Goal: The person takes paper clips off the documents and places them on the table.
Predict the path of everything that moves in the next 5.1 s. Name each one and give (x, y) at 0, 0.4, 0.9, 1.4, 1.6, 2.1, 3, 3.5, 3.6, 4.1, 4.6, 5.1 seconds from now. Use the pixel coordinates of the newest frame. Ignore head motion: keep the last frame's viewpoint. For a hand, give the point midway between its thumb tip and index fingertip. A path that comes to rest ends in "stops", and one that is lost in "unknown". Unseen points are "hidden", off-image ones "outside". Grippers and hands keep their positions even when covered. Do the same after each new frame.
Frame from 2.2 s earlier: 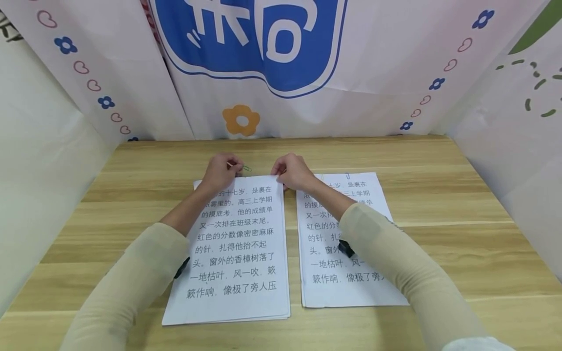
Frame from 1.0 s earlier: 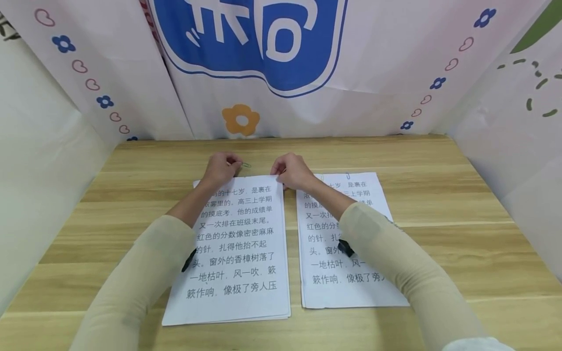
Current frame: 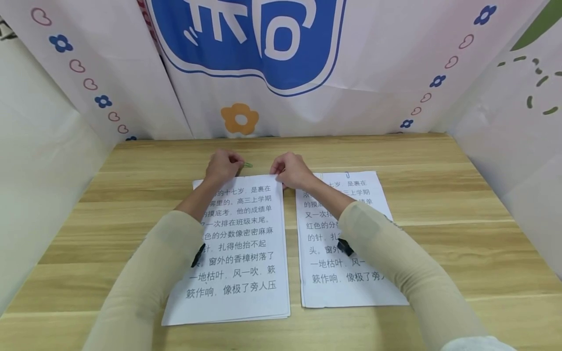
left hand: (235, 163) (235, 164) (235, 164) (235, 164) (235, 163) (237, 166) (237, 164) (247, 164) (251, 164) (275, 168) (283, 170) (286, 170)
right hand: (267, 176) (267, 177) (267, 177) (267, 177) (266, 177) (267, 178) (269, 176) (280, 174) (285, 173) (311, 172) (330, 168) (339, 167)

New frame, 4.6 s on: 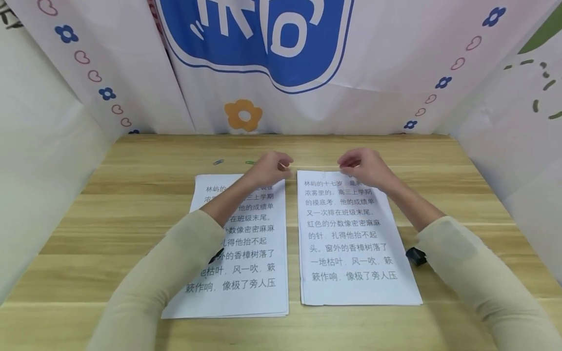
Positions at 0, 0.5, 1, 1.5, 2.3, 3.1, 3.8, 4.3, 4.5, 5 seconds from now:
right hand: (332, 167) (341, 166) (357, 162) (362, 167) (360, 170) (363, 164) (348, 158) (329, 158) (323, 158) (317, 161)

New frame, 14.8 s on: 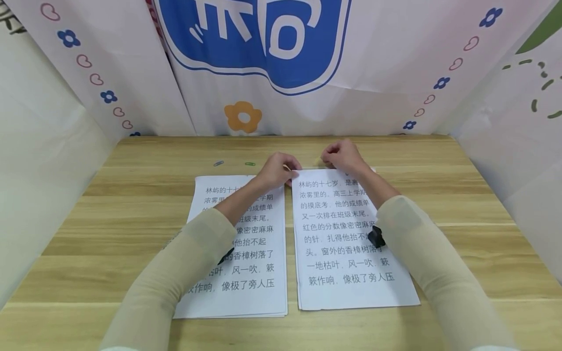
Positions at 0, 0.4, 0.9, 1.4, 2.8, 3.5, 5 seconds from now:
right hand: (315, 157) (315, 157) (317, 159) (317, 159) (325, 156) (336, 164) (337, 167)

